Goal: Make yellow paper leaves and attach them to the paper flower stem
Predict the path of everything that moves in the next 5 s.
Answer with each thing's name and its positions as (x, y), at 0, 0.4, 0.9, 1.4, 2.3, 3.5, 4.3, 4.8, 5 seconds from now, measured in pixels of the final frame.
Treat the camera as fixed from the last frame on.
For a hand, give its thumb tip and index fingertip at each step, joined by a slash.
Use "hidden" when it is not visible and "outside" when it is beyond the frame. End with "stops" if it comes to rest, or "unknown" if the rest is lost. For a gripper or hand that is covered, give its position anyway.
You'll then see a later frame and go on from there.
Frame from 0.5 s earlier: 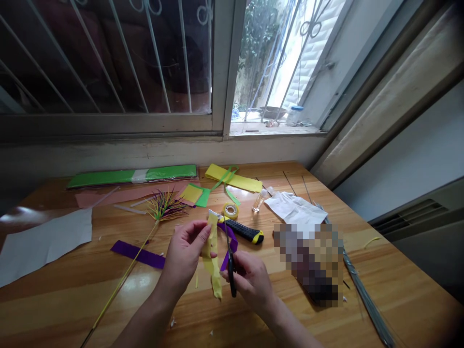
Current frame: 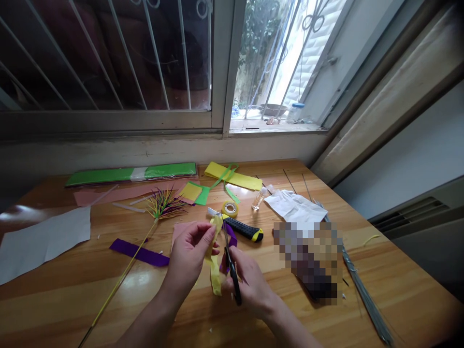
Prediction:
black-handled scissors: (231, 263) (231, 262) (231, 262) (225, 265) (219, 268) stops
yellow paper leaf: (215, 244) (218, 246) (218, 247) (216, 249) (212, 251) stops
left hand: (218, 228)/(216, 229) (222, 232)/(219, 232) (222, 231)/(219, 235) (217, 230)/(218, 238) (209, 230)/(209, 237) (208, 227)/(207, 236) stops
right hand: (222, 278)/(226, 271) (221, 274)/(225, 272) (222, 273)/(223, 271) (213, 277)/(222, 279) (208, 281)/(219, 283) (208, 279)/(220, 286) (208, 283)/(220, 289) stops

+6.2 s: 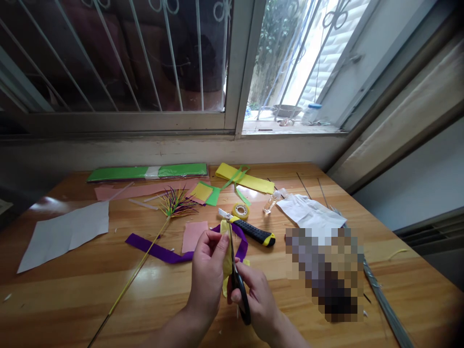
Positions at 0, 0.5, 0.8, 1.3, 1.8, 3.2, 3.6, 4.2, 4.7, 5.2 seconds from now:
black-handled scissors: (235, 272) (234, 271) (233, 269) (241, 261) (269, 247) (253, 219) (242, 246) (242, 244) (237, 265) (236, 265)
yellow paper leaf: (227, 255) (227, 255) (226, 255) (224, 252) (226, 246) (221, 251) (216, 239) (216, 238) (223, 238) (225, 236)
left hand: (228, 233)/(224, 240) (228, 234)/(224, 240) (227, 233)/(223, 239) (222, 227)/(219, 233) (230, 228)/(226, 235) (228, 228)/(225, 230) (218, 223)/(213, 221) (215, 221)/(214, 222) (223, 230)/(222, 233) (224, 233)/(224, 239)
right hand: (233, 293)/(230, 293) (232, 289)/(232, 295) (227, 283)/(233, 293) (232, 269)/(233, 278) (244, 249)/(244, 249) (241, 224)/(235, 225) (226, 250)/(231, 258) (237, 255)/(234, 256) (240, 280)/(229, 279) (240, 284)/(231, 291)

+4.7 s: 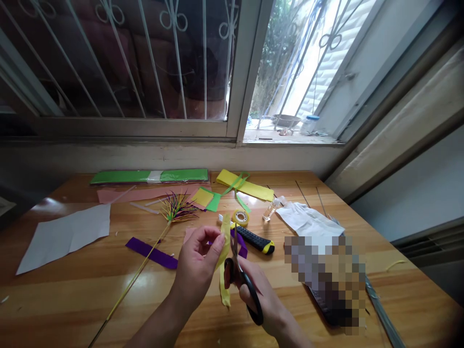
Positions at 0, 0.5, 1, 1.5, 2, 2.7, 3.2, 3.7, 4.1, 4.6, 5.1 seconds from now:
black-handled scissors: (237, 271) (237, 270) (235, 268) (235, 267) (235, 267) (239, 268) (240, 265) (238, 257) (230, 265) (226, 267) (221, 264)
yellow paper leaf: (225, 244) (226, 242) (226, 242) (226, 241) (225, 241) (228, 246) (228, 247) (216, 244) (205, 237) (206, 229) (199, 250)
left hand: (225, 236)/(223, 239) (226, 239)/(225, 245) (225, 240)/(225, 244) (224, 239)/(224, 243) (224, 238)/(223, 243) (228, 242)/(225, 251) (228, 245)/(226, 254) (219, 230)/(216, 232) (207, 221)/(205, 223) (206, 223)/(205, 224) (197, 224)/(196, 226)
right hand: (241, 286)/(229, 286) (241, 289)/(231, 297) (239, 286)/(233, 294) (236, 284)/(230, 296) (233, 281)/(232, 294) (240, 280)/(232, 292) (242, 280)/(238, 292) (231, 262)/(241, 275) (239, 270)/(242, 269) (238, 276)/(239, 271) (220, 259)/(220, 258)

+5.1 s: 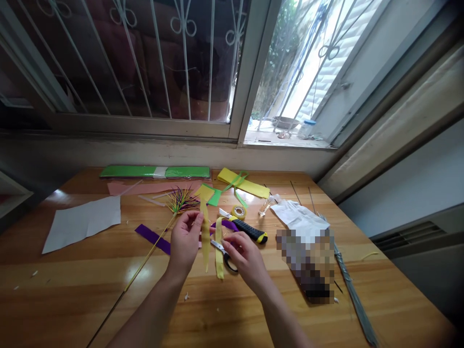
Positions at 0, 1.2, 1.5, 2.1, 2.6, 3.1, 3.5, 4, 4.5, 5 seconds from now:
yellow paper leaf: (205, 235) (228, 225) (232, 224) (233, 229) (235, 226) (242, 231) (243, 231) (244, 238) (247, 246) (249, 250)
left hand: (204, 213)/(202, 216) (216, 245)/(224, 252) (227, 248)/(231, 249) (233, 251)/(229, 248) (231, 251)/(226, 249) (225, 241)/(228, 258) (233, 254)/(233, 264) (229, 247)/(226, 257) (225, 244)/(225, 255) (225, 254)/(223, 253)
right hand: (222, 243)/(221, 244) (230, 235)/(227, 234) (234, 238)/(229, 237) (236, 244)/(233, 241) (233, 244)/(236, 239) (235, 249)/(236, 242) (232, 254)/(235, 241) (229, 246)/(228, 241) (227, 248)/(230, 245) (228, 252)/(231, 248)

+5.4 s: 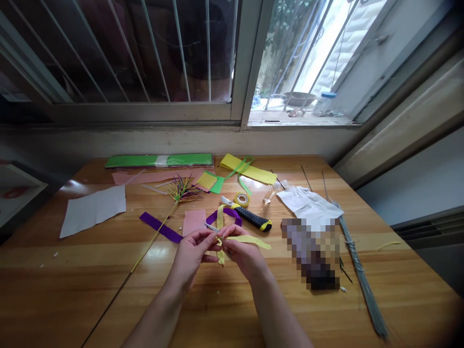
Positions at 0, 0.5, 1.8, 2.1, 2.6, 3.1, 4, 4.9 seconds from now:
yellow paper leaf: (246, 239) (243, 237) (234, 226) (235, 226) (234, 227) (236, 230) (233, 227) (217, 220)
left hand: (220, 234)/(218, 234) (216, 243)/(212, 241) (224, 253)/(219, 261) (225, 257)/(214, 260) (224, 251)/(228, 263) (230, 260)/(217, 264) (230, 255)/(227, 259) (220, 248)/(223, 253)
right hand: (224, 241)/(227, 238) (218, 241)/(221, 235) (225, 235)/(227, 229) (225, 237)/(227, 230) (225, 238)/(227, 233) (224, 240)/(228, 235) (228, 228)/(230, 229) (221, 227)/(219, 226)

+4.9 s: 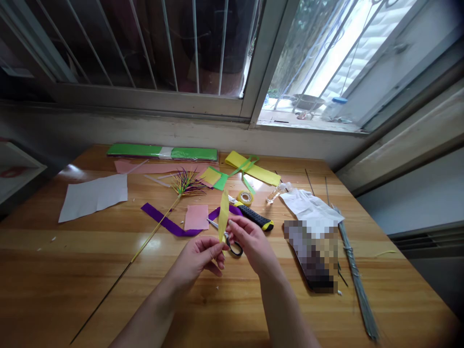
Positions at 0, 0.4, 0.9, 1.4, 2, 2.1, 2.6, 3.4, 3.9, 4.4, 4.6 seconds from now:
yellow paper leaf: (223, 217) (226, 213) (223, 211) (223, 213) (225, 217) (225, 217) (216, 217) (225, 234) (226, 230) (226, 228) (221, 220)
left hand: (226, 244)/(227, 249) (226, 239)/(227, 246) (221, 237)/(225, 236) (225, 240)/(226, 246) (230, 250)/(219, 256) (226, 248)/(216, 242) (220, 229)/(221, 229) (216, 242)/(212, 247) (209, 239)/(207, 247) (207, 238)/(205, 245) (204, 234)/(202, 240)
right hand: (229, 223)/(224, 222) (217, 230)/(218, 241) (219, 230)/(214, 232) (219, 234)/(213, 236) (220, 234)/(218, 237) (219, 233)/(218, 238) (216, 242)/(218, 236) (226, 228)/(230, 217) (237, 218)/(239, 211) (245, 213)/(244, 207) (263, 205)/(256, 203)

